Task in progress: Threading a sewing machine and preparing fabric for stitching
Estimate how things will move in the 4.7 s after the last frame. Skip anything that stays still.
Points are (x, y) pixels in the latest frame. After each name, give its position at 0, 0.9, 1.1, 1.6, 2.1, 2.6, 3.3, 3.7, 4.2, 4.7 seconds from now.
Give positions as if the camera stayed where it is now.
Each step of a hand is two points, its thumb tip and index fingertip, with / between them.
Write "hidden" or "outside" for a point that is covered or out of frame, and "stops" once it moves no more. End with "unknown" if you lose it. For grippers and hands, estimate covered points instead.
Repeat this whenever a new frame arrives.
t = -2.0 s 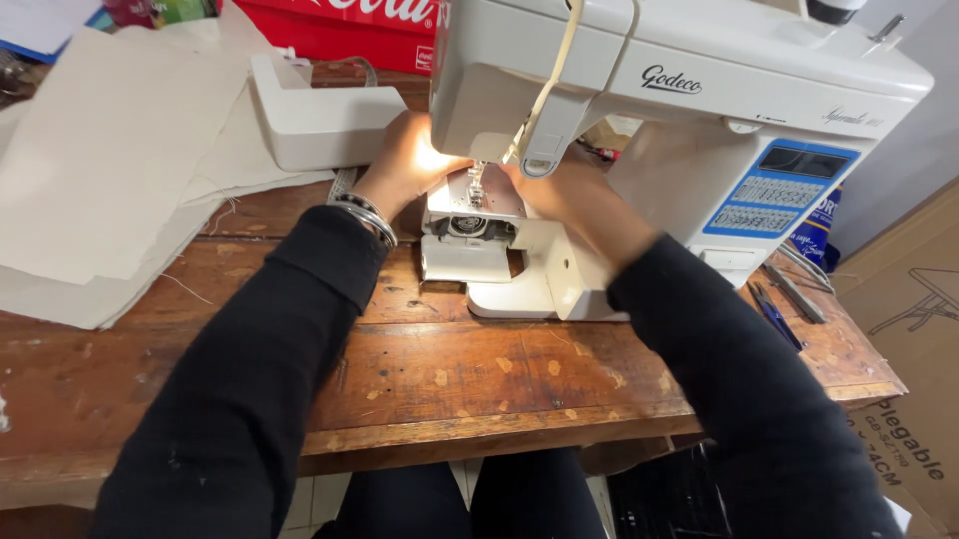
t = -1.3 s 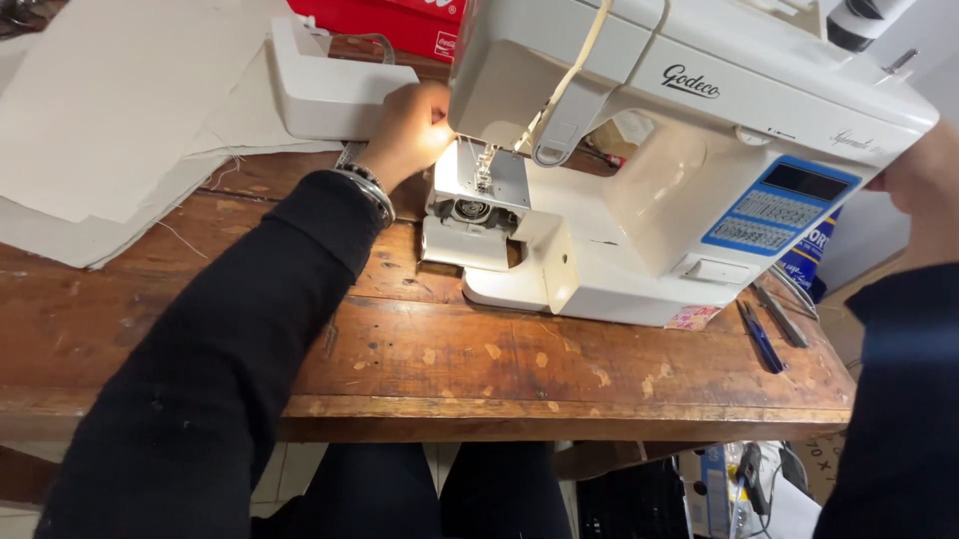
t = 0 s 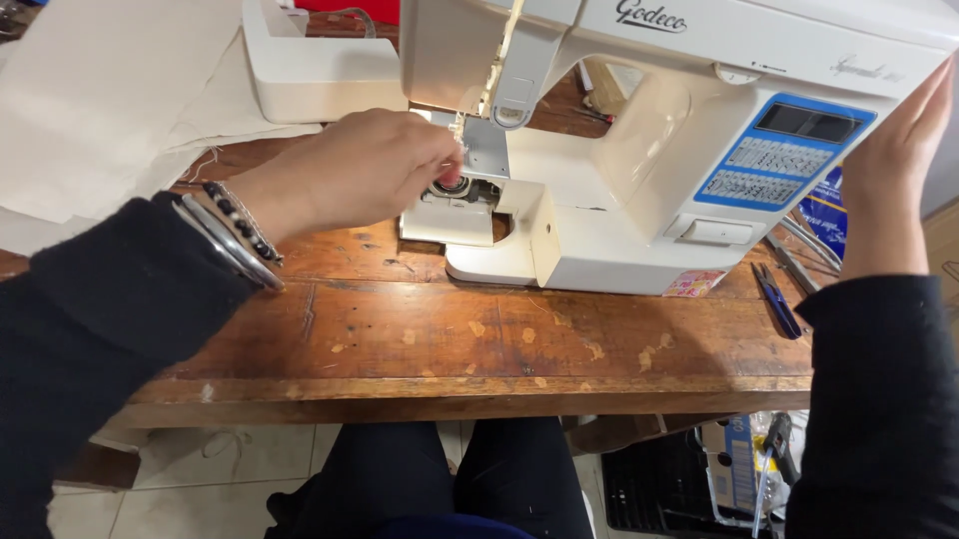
white plastic extension table: (319, 72) (319, 72) (319, 72) (319, 72) (319, 72) (319, 72) (319, 72) (319, 72) (319, 72) (349, 79)
white hinged bobbin cover: (447, 223) (447, 223) (447, 223) (447, 223) (447, 223) (447, 223) (447, 223) (447, 223) (467, 220) (469, 194)
thin white sewing thread: hidden hidden (475, 134) (486, 168) (472, 139) (497, 183) hidden hidden hidden hidden
left hand: (442, 158)/(432, 192) (455, 153)/(485, 141) (448, 157)/(442, 166) (440, 140)/(447, 163) (477, 185)/(474, 122) (457, 208)/(466, 159) (448, 189)/(416, 162) (457, 187)/(409, 143) (448, 251)/(440, 149) (344, 45)/(303, 28)
right hand: (905, 144)/(938, 65) (506, 155)/(497, 149) (494, 155)/(518, 159) (488, 182)/(491, 158) (500, 150)/(501, 150) (506, 158)/(509, 159) (483, 112)/(529, 90) (500, 119)/(524, 105) (496, 118)/(519, 101) (514, 117)/(540, 107)

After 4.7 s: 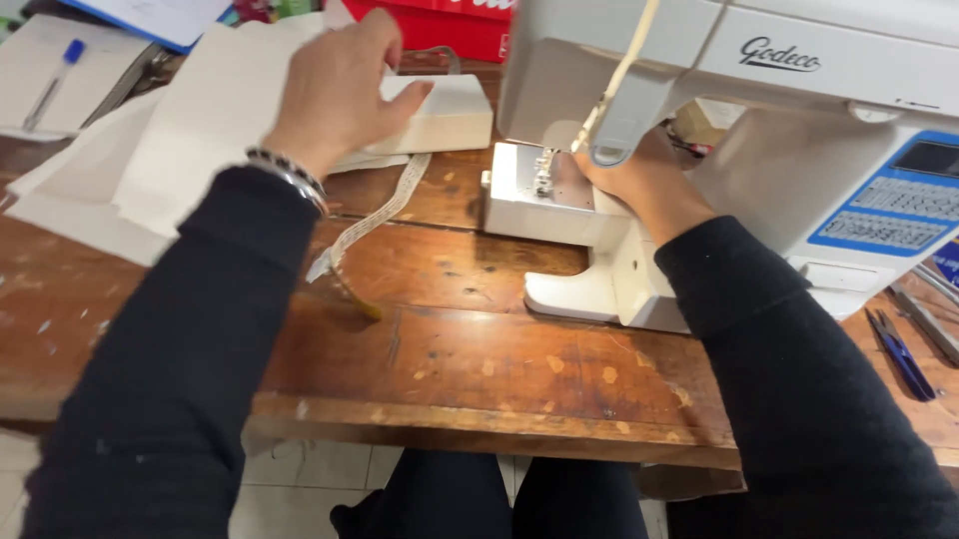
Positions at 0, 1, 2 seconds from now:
white plastic extension table: (427, 114) (432, 223) (537, 253)
left hand: (425, 82)/(389, 68) (412, 287)/(428, 152) (520, 264)/(486, 162)
right hand: (586, 147)/(614, 136) (627, 149)/(613, 148) (585, 234)/(586, 180)

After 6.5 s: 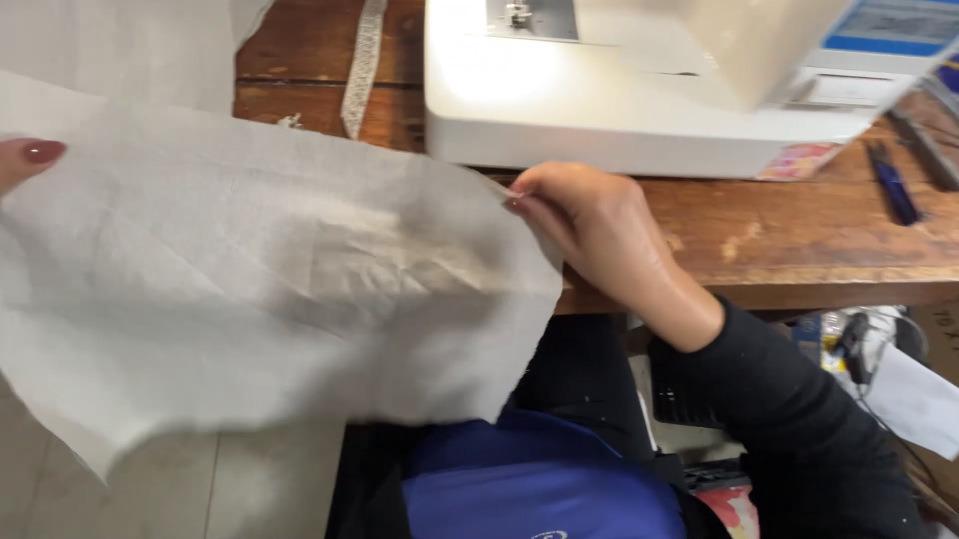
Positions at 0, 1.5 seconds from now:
off-white fabric piece: (270, 277) (370, 207)
right hand: (517, 202)/(517, 198) (605, 237)/(570, 231)

